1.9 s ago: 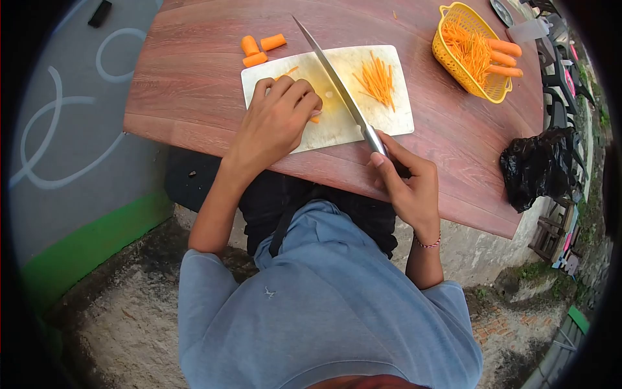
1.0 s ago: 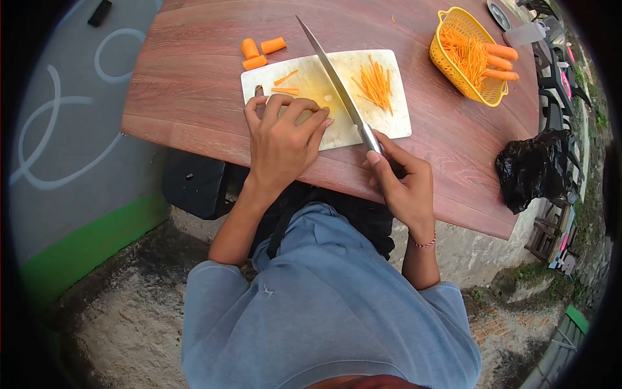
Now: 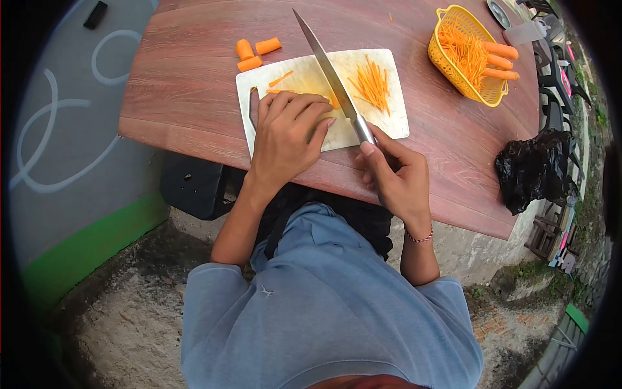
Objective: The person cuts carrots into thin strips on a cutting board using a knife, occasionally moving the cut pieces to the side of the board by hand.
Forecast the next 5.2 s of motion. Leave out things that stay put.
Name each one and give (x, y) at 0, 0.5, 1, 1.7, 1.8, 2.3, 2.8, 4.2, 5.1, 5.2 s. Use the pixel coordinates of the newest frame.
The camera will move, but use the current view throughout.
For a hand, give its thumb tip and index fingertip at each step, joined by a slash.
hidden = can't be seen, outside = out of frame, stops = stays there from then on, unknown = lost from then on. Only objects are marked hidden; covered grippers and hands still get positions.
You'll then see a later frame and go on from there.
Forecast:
left hand: (325, 119)/(328, 111) (329, 123)/(330, 111) (331, 123)/(330, 112) (334, 129)/(330, 111) (333, 129)/(330, 111) (334, 128)/(330, 110) (334, 128)/(330, 111) (332, 128)/(330, 113) stops
right hand: (361, 147)/(362, 126) (360, 151)/(362, 129) (356, 159)/(361, 138) (356, 135)/(355, 119) (356, 140)/(355, 123) (357, 154)/(359, 138) (353, 161)/(357, 142) (350, 155)/(354, 136) (358, 141)/(360, 123) (355, 146)/(357, 127)

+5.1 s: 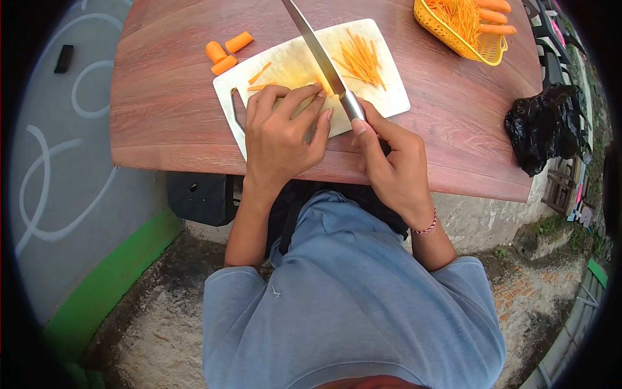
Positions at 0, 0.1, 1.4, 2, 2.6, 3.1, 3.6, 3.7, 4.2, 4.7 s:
large steel kitchen knife: (333, 76) (329, 77) (331, 78) (330, 81) (322, 80) (316, 56) (346, 82) (332, 95) (359, 65) (344, 74)
left hand: (321, 113)/(324, 96) (321, 113)/(324, 96) (322, 113)/(321, 98) (322, 115)/(320, 98) (323, 116)/(320, 101) (323, 116)/(320, 100) (316, 115)/(322, 96) (306, 115)/(313, 100) (317, 120)/(322, 86) (366, 108)/(356, 64)
right hand: (354, 125)/(354, 104) (352, 131)/(351, 109) (355, 129)/(353, 108) (348, 138)/(347, 114) (344, 132)/(346, 108) (337, 96)/(337, 81) (374, 139)/(371, 113) (368, 147)/(364, 123) (383, 114)/(383, 86) (387, 143)/(388, 109)

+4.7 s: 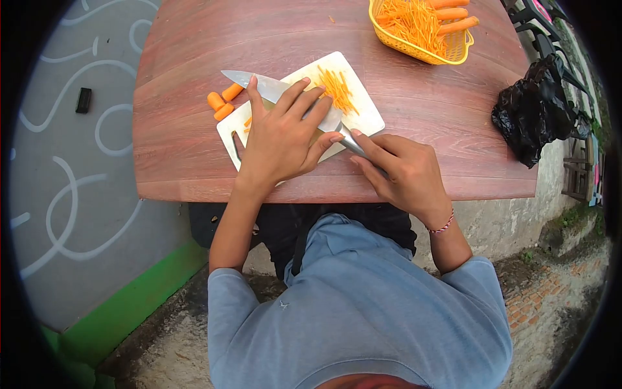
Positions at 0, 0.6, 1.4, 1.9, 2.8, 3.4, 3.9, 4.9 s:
large steel kitchen knife: (311, 109) (314, 111) (318, 123) (316, 118) (319, 117) (314, 113) (299, 105) (306, 116)
narrow thin carrot slice: (248, 122) (248, 122) (248, 117) (248, 118) (272, 114) (289, 112) (298, 122) (303, 128)
left hand: (338, 134)/(325, 97) (335, 131)/(320, 85) (249, 138)/(244, 132) (241, 132)/(234, 126) (284, 124)/(278, 122) (297, 142)/(288, 127) (309, 158)/(298, 138) (317, 163)/(302, 140)
right hand: (359, 162)/(352, 132) (359, 163)/(354, 131) (353, 171)/(344, 143) (352, 167)/(344, 140) (348, 160)/(341, 135) (339, 155)/(335, 129) (323, 145)/(319, 119) (330, 165)/(330, 137)

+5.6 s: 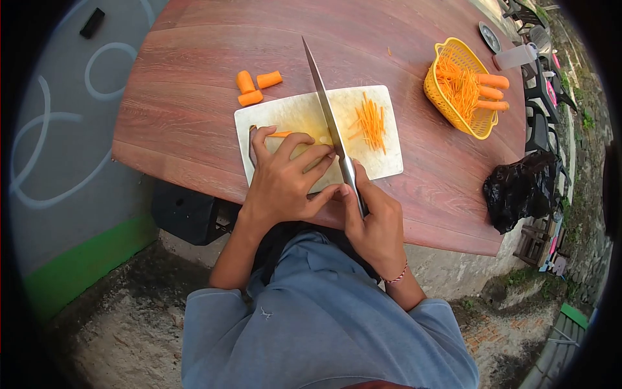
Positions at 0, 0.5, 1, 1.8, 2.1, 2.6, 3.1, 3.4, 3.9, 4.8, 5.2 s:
large steel kitchen knife: (336, 136) (345, 126) (354, 146) (349, 145) (351, 144) (348, 144) (348, 151) (347, 153) (346, 154) (346, 156) (345, 150)
right hand: (343, 189)/(352, 162) (357, 178)/(359, 154) (364, 201)/(368, 175) (356, 194)/(360, 168) (358, 195)/(362, 169) (356, 194)/(358, 168) (354, 203)/(357, 175) (348, 207)/(354, 181) (344, 210)/(355, 183) (343, 208)/(356, 182) (343, 202)/(359, 174)

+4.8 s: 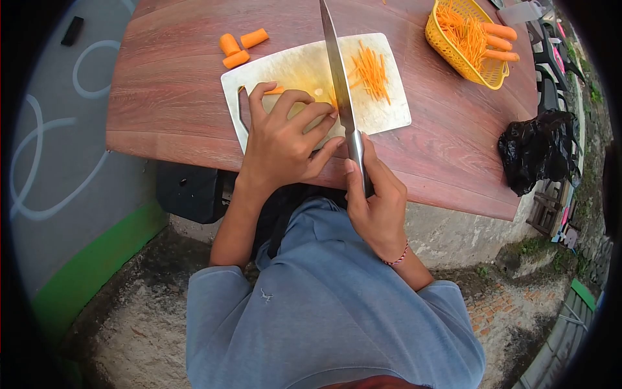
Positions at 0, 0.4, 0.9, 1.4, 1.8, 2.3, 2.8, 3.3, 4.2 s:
large steel kitchen knife: (345, 107) (343, 100) (338, 69) (350, 96) (350, 100) (351, 102) (352, 104) (351, 105) (354, 95)
left hand: (333, 140)/(330, 122) (333, 138)/(330, 118) (334, 138)/(331, 118) (336, 137)/(335, 117) (335, 139)/(335, 116) (336, 140)/(334, 116) (334, 140)/(336, 117) (334, 139)/(336, 117) (254, 113)/(255, 93)
right hand: (346, 165)/(359, 135) (346, 158)/(361, 125) (350, 120)/(359, 94) (362, 152)/(365, 126) (359, 158)/(362, 133) (357, 160)/(362, 134) (358, 160)/(363, 135) (359, 161)/(364, 137) (365, 148)/(369, 124)

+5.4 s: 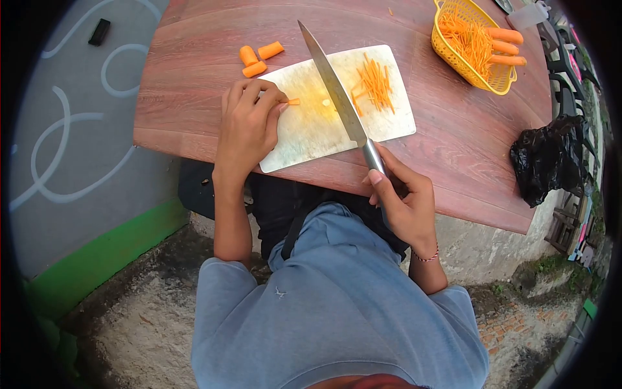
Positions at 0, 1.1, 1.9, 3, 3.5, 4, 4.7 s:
large steel kitchen knife: (351, 120) (331, 115) (323, 121) (344, 85) (342, 101) (341, 113) (344, 94)
split thin carrot slice: (291, 102) (309, 108) (310, 109) (318, 109) (333, 103) stops
left hand: (279, 105)/(281, 98) (300, 122)/(304, 112) (301, 121)/(303, 111) (313, 128)/(317, 113) (329, 133)/(329, 114) (327, 133)/(331, 114) (332, 136)/(328, 116)
right hand: (369, 174)/(371, 145) (348, 163)/(351, 137) (339, 176)/(341, 148) (352, 133)/(360, 109) (358, 155)/(363, 131) (351, 168)/(358, 138) (356, 141)/(360, 118)

